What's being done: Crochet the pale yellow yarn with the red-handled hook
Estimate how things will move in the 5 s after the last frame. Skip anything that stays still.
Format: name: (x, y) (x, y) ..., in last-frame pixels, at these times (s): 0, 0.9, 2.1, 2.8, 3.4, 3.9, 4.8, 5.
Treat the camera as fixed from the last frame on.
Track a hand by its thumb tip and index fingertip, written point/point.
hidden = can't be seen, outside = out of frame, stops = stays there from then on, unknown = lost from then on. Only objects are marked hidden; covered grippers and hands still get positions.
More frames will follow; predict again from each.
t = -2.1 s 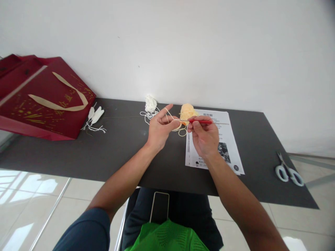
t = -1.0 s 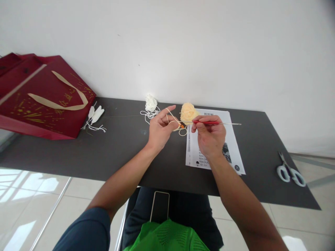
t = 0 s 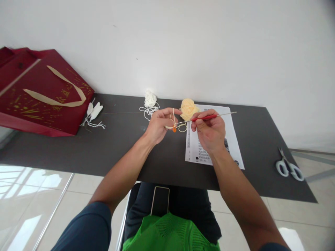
red-handled crochet hook: (206, 118) (195, 118) (202, 124) (192, 135) (202, 123) (208, 118) (198, 116) (196, 118)
pale yellow crochet piece with orange marker: (172, 127) (180, 121) (178, 120) (177, 115) (178, 121) stops
left hand: (176, 124)/(182, 114) (182, 119)/(177, 102) (177, 118)/(173, 104) (177, 114)/(171, 104) (181, 119)/(175, 105) (180, 122)/(181, 107) (182, 118)/(180, 107) (182, 118)/(177, 102)
right hand: (197, 119)/(201, 118) (190, 117)/(192, 116) (192, 122)/(195, 120) (183, 129)/(181, 123) (192, 123)/(195, 121) (197, 117)/(203, 117) (192, 115)/(194, 116) (191, 116)/(192, 116)

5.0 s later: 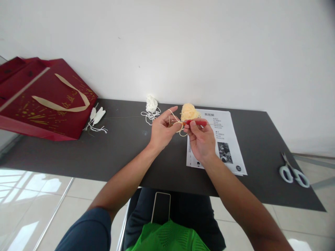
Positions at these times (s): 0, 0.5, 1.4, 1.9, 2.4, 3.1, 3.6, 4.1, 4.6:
red-handled crochet hook: (196, 123) (197, 124) (201, 122) (207, 123) (208, 123) (200, 121) (196, 122) stops
left hand: (183, 123)/(178, 107) (182, 121)/(172, 102) (182, 122)/(173, 107) (180, 124)/(174, 107) (180, 128)/(180, 112) (182, 124)/(181, 118) (184, 123)/(182, 114) (183, 124)/(174, 103) (182, 125)/(179, 110)
right hand: (191, 121)/(193, 121) (190, 123)/(191, 121) (194, 122)/(198, 120) (197, 123)/(202, 122) (198, 122)/(203, 122) (196, 120)/(199, 121) (193, 121)/(194, 121) (191, 121)/(193, 122) (191, 123)/(193, 122)

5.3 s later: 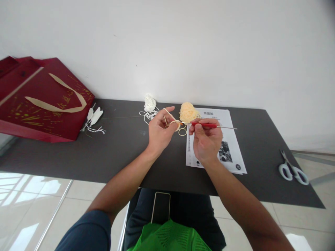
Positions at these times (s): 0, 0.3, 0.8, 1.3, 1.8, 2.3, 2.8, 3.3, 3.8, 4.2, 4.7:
red-handled crochet hook: (204, 125) (204, 125) (197, 135) (203, 126) (199, 122) (198, 121) (207, 125) (202, 130) (192, 139) (194, 127) (205, 125)
right hand: (195, 123)/(201, 123) (194, 124)/(200, 123) (189, 133)/(191, 131) (194, 125)/(199, 124) (194, 121)/(197, 119) (194, 121)/(196, 121) (198, 124)/(203, 123) (193, 128)/(197, 126) (183, 134)/(181, 127) (186, 126)/(187, 121) (193, 125)/(199, 123)

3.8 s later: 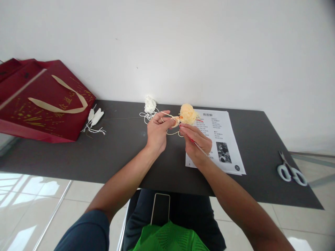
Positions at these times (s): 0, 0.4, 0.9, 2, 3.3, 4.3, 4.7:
red-handled crochet hook: (191, 139) (193, 127) (203, 126) (201, 123) (191, 138) (205, 121) (203, 123)
pale yellow crochet piece with orange marker: (176, 121) (177, 121) (180, 128) (179, 127) (176, 124) (178, 127) (175, 131)
left hand: (177, 120)/(170, 112) (176, 120)/(173, 109) (181, 126)/(175, 110) (180, 125)/(178, 113) (178, 119)/(172, 108) (179, 125)/(176, 108) (176, 127)/(177, 113)
right hand: (182, 134)/(180, 128) (185, 127)/(186, 122) (192, 126)/(198, 124) (195, 122)/(200, 122) (182, 134)/(180, 129) (196, 122)/(201, 120) (194, 123)/(200, 122)

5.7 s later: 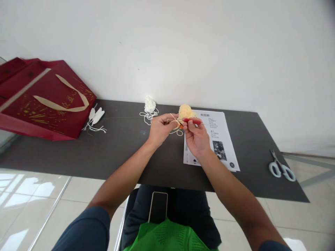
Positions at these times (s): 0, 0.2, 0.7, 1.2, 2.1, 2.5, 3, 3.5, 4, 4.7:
red-handled crochet hook: (193, 121) (190, 121) (190, 122) (193, 122) (199, 124) (193, 129) (191, 133) (193, 127) (193, 130) (199, 119)
pale yellow crochet piece with orange marker: (177, 125) (178, 125) (177, 126) (177, 125) (177, 125) (174, 122) (174, 122) (175, 123) (176, 127) (180, 132)
left hand: (179, 123)/(178, 116) (179, 123)/(175, 108) (179, 124)/(174, 109) (178, 123)/(174, 109) (177, 122)/(172, 109) (174, 120)/(169, 109) (173, 119)/(167, 110) (173, 120)/(168, 110) (172, 125)/(174, 113) (179, 130)/(183, 118)
right hand: (188, 120)/(191, 120) (187, 121)/(188, 120) (186, 121)/(188, 121) (188, 121)/(191, 122) (190, 123)/(195, 122) (186, 128)/(187, 126) (183, 130)/(181, 127) (186, 126)/(187, 123) (185, 128)/(187, 124) (198, 112)/(195, 120)

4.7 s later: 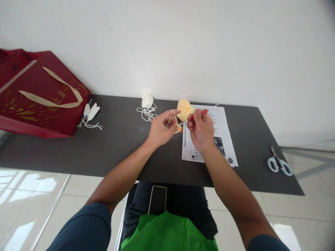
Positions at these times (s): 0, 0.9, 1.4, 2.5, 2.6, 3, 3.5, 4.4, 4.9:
red-handled crochet hook: (198, 115) (195, 115) (200, 117) (185, 130) (185, 130) (190, 121) (195, 123) (195, 117) (192, 116)
pale yellow crochet piece with orange marker: (178, 128) (176, 122) (176, 123) (172, 117) (172, 116) (174, 119) (176, 123) stops
left hand: (178, 126)/(181, 113) (177, 120)/(174, 108) (177, 121)/(172, 105) (172, 114)/(166, 106) (173, 115)/(167, 105) (174, 117)/(172, 105) (177, 121)/(174, 110) (179, 122)/(178, 113) (178, 119)/(174, 105)
right hand: (198, 107)/(194, 115) (194, 112)/(191, 115) (194, 116)/(194, 117) (177, 127)/(174, 123) (177, 127)/(175, 122) (184, 120)/(183, 117) (187, 123)/(187, 122) (191, 114)/(190, 117) (189, 114)/(188, 115)

